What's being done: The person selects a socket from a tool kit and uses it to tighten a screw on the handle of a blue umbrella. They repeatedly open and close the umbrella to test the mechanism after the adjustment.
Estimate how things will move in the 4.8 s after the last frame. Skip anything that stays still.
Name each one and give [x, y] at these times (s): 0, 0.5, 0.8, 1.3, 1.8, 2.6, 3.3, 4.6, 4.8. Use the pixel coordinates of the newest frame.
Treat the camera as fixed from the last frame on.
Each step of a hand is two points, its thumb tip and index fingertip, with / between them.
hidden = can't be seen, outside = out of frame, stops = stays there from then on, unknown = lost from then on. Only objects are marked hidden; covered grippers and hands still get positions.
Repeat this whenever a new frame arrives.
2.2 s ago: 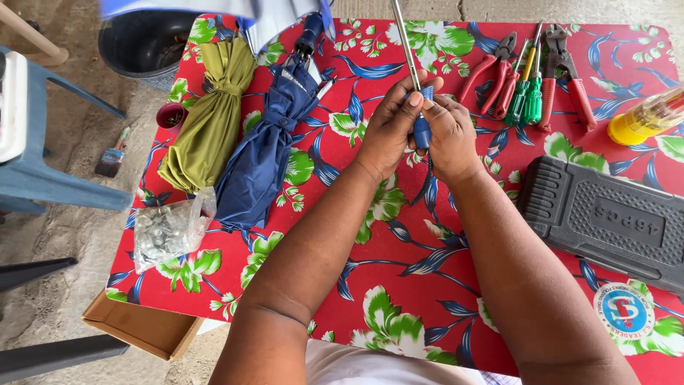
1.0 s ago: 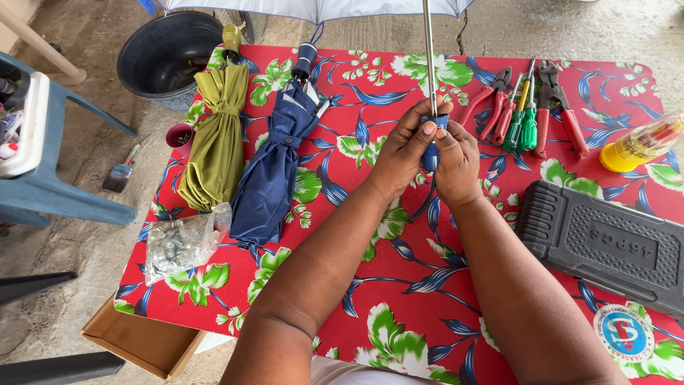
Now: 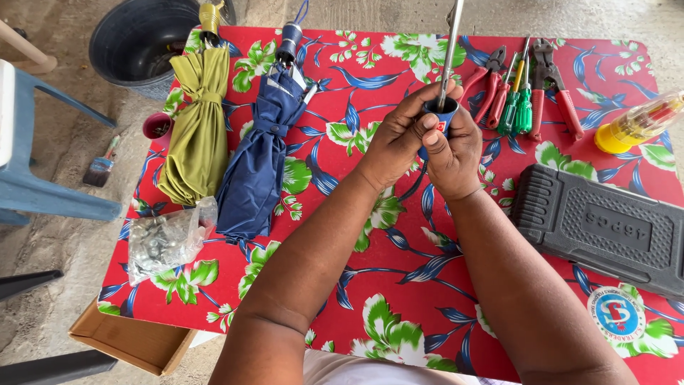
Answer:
bright blue umbrella with silver lining: [449, 56] [472, 73] [488, 84] [488, 77] [469, 33] outside outside [397, 53] [403, 53]
left hand: [436, 119]/[447, 83] [446, 131]/[463, 97] [447, 140]/[466, 106] [445, 138]/[464, 106] [442, 111]/[451, 73] outside outside [437, 99]/[437, 115] [442, 117]/[440, 132]
right hand: [429, 133]/[429, 118] [447, 140]/[443, 113] [456, 147]/[451, 102] [453, 147]/[448, 104] [450, 130]/[435, 110] [438, 132]/[428, 127] [433, 139]/[427, 135] [493, 109]/[441, 115] [501, 112]/[443, 115]

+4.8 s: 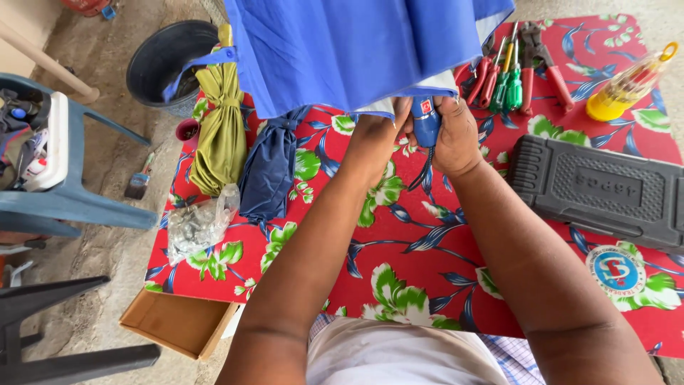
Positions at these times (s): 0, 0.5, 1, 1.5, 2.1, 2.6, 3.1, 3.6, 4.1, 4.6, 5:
bright blue umbrella with silver lining: [369, 51] [352, 40] [288, 52] [384, 72] [446, 49] [418, 53] [415, 59] [421, 58] [435, 62] [442, 64] [452, 54]
left hand: [408, 104]/[409, 118] [306, 48]/[222, 22] [306, 72]/[293, 55] [345, 67]/[382, 44] [415, 159]/[398, 117] [380, 135]/[390, 126] [392, 139]/[406, 130] [383, 132]/[394, 123] [396, 144]/[413, 148] [399, 146]/[414, 148] [399, 148]/[399, 155]
right hand: [455, 95]/[411, 103] [398, 110]/[396, 118] [399, 124]/[389, 123] [369, 137]/[382, 72] [443, 66]/[431, 55] [406, 95]/[407, 76] [408, 89]/[448, 53] [436, 80]/[418, 69] [437, 83]/[429, 60] [442, 86]/[429, 73] [448, 76]/[449, 49]

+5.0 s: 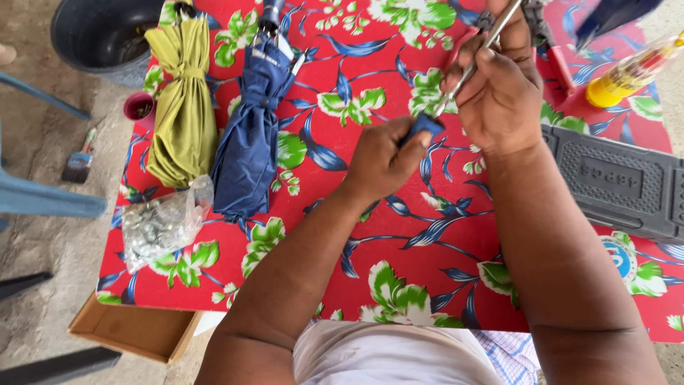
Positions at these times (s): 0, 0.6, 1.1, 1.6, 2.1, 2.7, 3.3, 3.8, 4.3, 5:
bright blue umbrella with silver lining: [497, 30] outside outside outside outside outside outside outside outside outside
left hand: [425, 139]/[420, 146] [426, 140]/[426, 139] [390, 132]/[410, 123] [352, 74]/[357, 80] outside outside outside unknown
right hand: [491, 56]/[491, 24] [455, 61]/[447, 20] [401, 118]/[395, 97] [434, 112]/[416, 102] [446, 101]/[404, 114] [431, 102]/[390, 106] [424, 112]/[392, 115] [418, 116]/[391, 110] [421, 120]/[399, 115] [452, 84]/[420, 90]

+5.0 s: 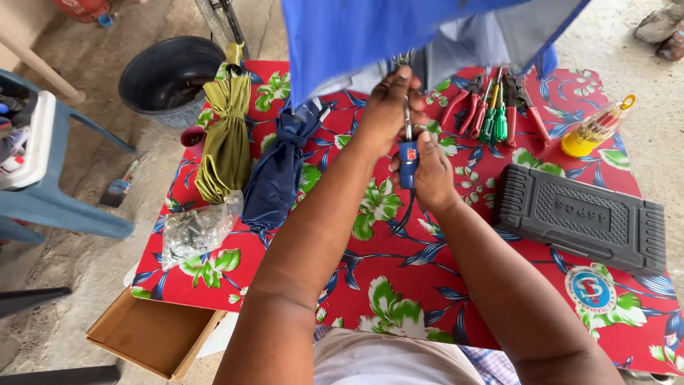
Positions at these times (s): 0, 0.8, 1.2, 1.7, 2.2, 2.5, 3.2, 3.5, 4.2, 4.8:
bright blue umbrella with silver lining: [411, 37] [378, 75] [437, 60] [452, 73] [382, 83] [384, 79] [427, 91] [423, 89] [402, 90] [412, 94]
folded navy blue umbrella: [284, 155] [300, 179] [312, 172] stops
left hand: [405, 73]/[415, 88] [398, 117]/[411, 137] [433, 105]/[444, 120] [435, 108]/[439, 115] [400, 126]/[416, 132] [386, 122]/[408, 130] [394, 123]/[417, 140] [395, 124]/[419, 142] [407, 152]/[415, 145] [417, 163]/[418, 137]
right hand: [428, 132]/[404, 136] [435, 140]/[419, 134] [444, 133]/[435, 125] [472, 125]/[445, 110] [443, 134]/[424, 131] [430, 132]/[424, 138] [419, 138]/[423, 142] [420, 135]/[422, 140] [426, 132]/[426, 132] [424, 131]/[425, 128]

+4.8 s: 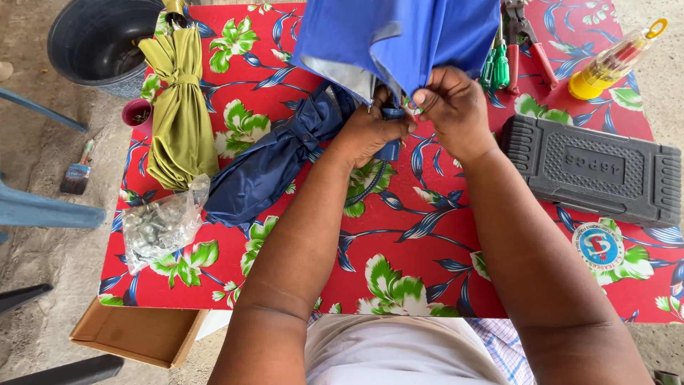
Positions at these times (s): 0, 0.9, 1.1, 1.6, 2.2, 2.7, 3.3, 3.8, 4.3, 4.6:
bright blue umbrella with silver lining: [398, 45] [415, 48] [410, 47] [391, 43] [394, 44] [416, 50] [417, 50] [431, 44] [432, 46] [424, 42]
left hand: [409, 128]/[407, 97] [415, 130]/[417, 100] [412, 124]/[415, 99] [402, 113]/[401, 90] [392, 96]/[400, 87] [412, 124]/[419, 98] [409, 124]/[417, 95] [397, 98]/[402, 89] stops
right hand: [415, 90]/[416, 87] [411, 90]/[419, 91] [434, 77]/[436, 90] [420, 91]/[424, 89] [424, 80]/[424, 88] [419, 84]/[419, 88] [418, 84]/[423, 89] [472, 64]/[465, 81] [446, 74]/[437, 80] [457, 76]/[451, 84]

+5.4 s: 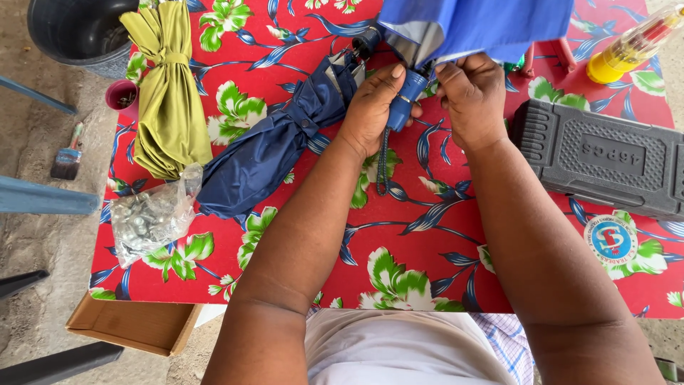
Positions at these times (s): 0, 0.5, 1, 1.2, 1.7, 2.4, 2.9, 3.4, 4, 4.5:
bright blue umbrella with silver lining: [454, 27] [453, 29] [454, 31] [454, 30] [438, 28] [470, 37] [477, 37] [486, 43] [488, 34] [424, 27]
left hand: [399, 66]/[415, 78] [400, 67]/[416, 75] [402, 67]/[419, 77] [403, 69]/[419, 75] [408, 81]/[413, 62] [412, 73]/[429, 77] [405, 68]/[422, 82] [410, 72]/[428, 74] [425, 88]/[423, 71] [395, 66]/[408, 65]
right hand: [440, 62]/[439, 71] [427, 75]/[430, 76] [431, 66]/[436, 75] [433, 65]/[436, 73] [483, 45]/[470, 67] [427, 66]/[435, 77] [442, 62]/[440, 67] [444, 58]/[448, 70] [485, 44]/[476, 67] [447, 55]/[445, 65]

